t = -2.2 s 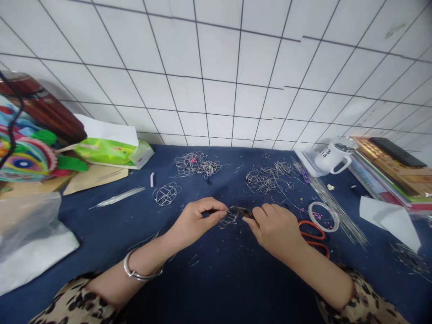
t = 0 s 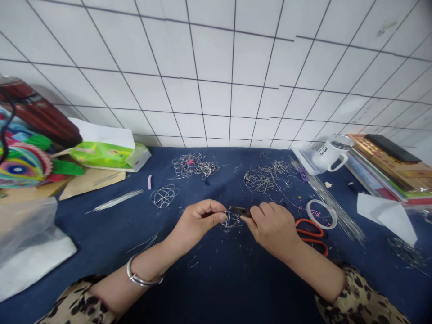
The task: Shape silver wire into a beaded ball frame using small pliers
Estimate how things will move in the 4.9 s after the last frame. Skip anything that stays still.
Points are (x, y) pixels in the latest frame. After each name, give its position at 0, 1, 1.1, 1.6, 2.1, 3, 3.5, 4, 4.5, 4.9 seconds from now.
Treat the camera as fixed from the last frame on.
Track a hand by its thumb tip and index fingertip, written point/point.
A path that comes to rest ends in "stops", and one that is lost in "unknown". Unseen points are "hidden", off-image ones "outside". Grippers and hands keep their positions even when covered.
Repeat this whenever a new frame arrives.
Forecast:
beaded silver wire ball frame: (231, 221) (229, 223) (228, 224) (226, 227) (226, 240) (224, 248) (224, 235) (226, 242) (232, 242) (242, 259)
small yellow-handled pliers: (246, 213) (248, 218) (248, 218) (250, 213) (248, 217) (248, 228) (248, 222) (246, 227) (250, 222) (259, 234)
left hand: (226, 215)/(226, 213) (224, 217)/(228, 219) (223, 217)/(228, 220) (224, 215)/(225, 220) (227, 227)/(227, 232) (229, 234)/(227, 239) (226, 223)/(228, 226) (228, 231)/(228, 235) (231, 232)/(233, 236) (237, 245)/(238, 248)
right hand: (246, 219)/(256, 218) (244, 221)/(255, 226) (244, 221)/(255, 226) (248, 218)/(257, 216) (246, 224)/(252, 216) (245, 235)/(252, 228) (246, 227)/(253, 224) (238, 235)/(242, 225) (240, 226)/(246, 230) (248, 239)/(253, 246)

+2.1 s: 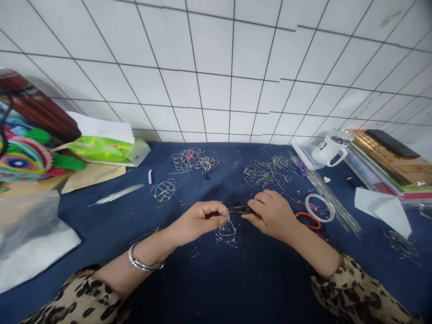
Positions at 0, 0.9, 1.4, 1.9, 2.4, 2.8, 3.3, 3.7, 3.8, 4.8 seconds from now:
beaded silver wire ball frame: (226, 230) (224, 238) (224, 226) (226, 232) (232, 233) (241, 248) (238, 250) (228, 240) (226, 239) (229, 259)
small yellow-handled pliers: (248, 210) (247, 220) (247, 214) (246, 218) (249, 214) (258, 225) (254, 229) (266, 224) (262, 231) (254, 240)
left hand: (227, 219)/(227, 223) (229, 225)/(227, 230) (226, 215)/(228, 218) (228, 222)/(228, 226) (230, 223)/(233, 227) (236, 235)/(238, 238) (233, 237)/(235, 241) (224, 231)/(227, 234) (223, 230)/(226, 233) (232, 239)/(230, 248)
right hand: (245, 216)/(251, 209) (244, 226)/(251, 220) (245, 219)/(253, 216) (238, 226)/(242, 217) (239, 217)/(245, 221) (247, 228)/(252, 235) (243, 231)/(249, 240) (254, 230)/(250, 223) (253, 235)/(253, 229) (251, 243)/(258, 243)

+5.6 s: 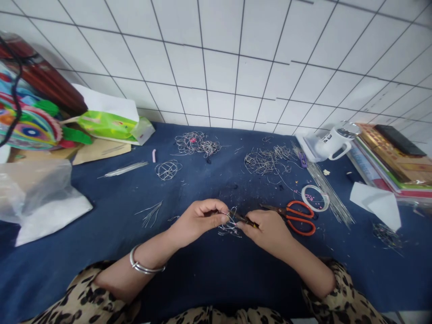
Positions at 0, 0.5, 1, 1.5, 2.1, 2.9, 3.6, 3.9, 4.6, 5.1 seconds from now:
beaded silver wire ball frame: (230, 224) (228, 223) (229, 223) (231, 222) (230, 221) stops
small yellow-handled pliers: (248, 221) (248, 219) (248, 218) (248, 218) (247, 220) (263, 214) (250, 219) (250, 219) (255, 220) (258, 218)
right hand: (240, 224)/(254, 230) (241, 220)/(253, 227) (241, 220)/(252, 225) (242, 219)/(252, 225) (239, 221)/(250, 229) (255, 216)/(261, 220) (248, 222)/(256, 224) (249, 221)/(257, 223) (249, 223)/(258, 225) (253, 222)/(262, 225)

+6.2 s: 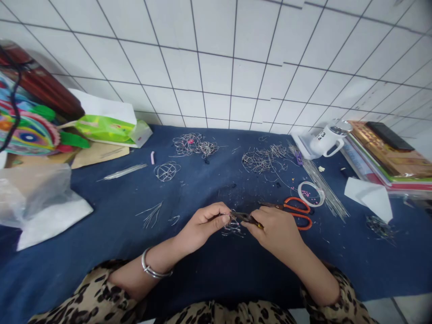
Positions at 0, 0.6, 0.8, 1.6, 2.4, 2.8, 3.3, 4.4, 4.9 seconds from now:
right hand: (246, 221)/(257, 226) (243, 222)/(251, 225) (242, 222)/(250, 225) (240, 222)/(251, 227) (241, 221)/(250, 226) (239, 221)/(251, 228) (237, 223)/(248, 229) stops

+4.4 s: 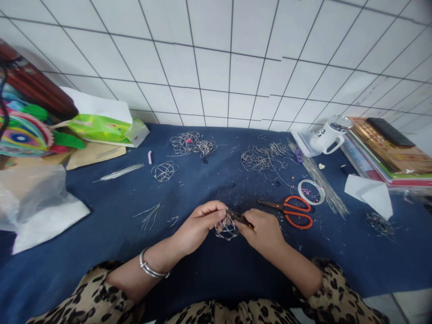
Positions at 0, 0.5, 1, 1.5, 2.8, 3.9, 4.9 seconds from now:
small yellow-handled pliers: (242, 220) (243, 219) (244, 219) (253, 217) (246, 213) (255, 227) (250, 221)
left hand: (226, 212)/(228, 217) (227, 213)/(228, 217) (227, 213)/(228, 216) (227, 213)/(228, 218) (230, 220)/(230, 222) stops
right hand: (236, 222)/(247, 228) (236, 222)/(247, 228) (237, 221)/(249, 227) (248, 220)/(254, 222) (238, 214)/(245, 223) (257, 227)/(259, 229) (254, 221)/(256, 223)

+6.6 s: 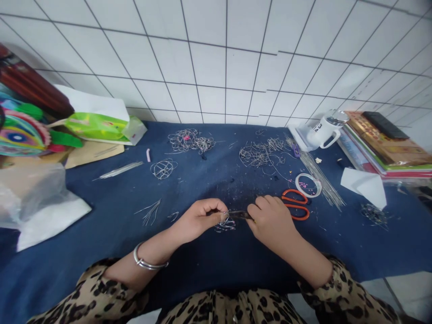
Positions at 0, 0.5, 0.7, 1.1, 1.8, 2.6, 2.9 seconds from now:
beaded silver wire ball frame: (225, 222) (225, 226) (225, 228) (223, 229) (220, 230) (221, 228) (218, 231)
small yellow-handled pliers: (247, 215) (255, 209) (249, 214) (248, 215) (247, 215) (247, 218) (250, 213)

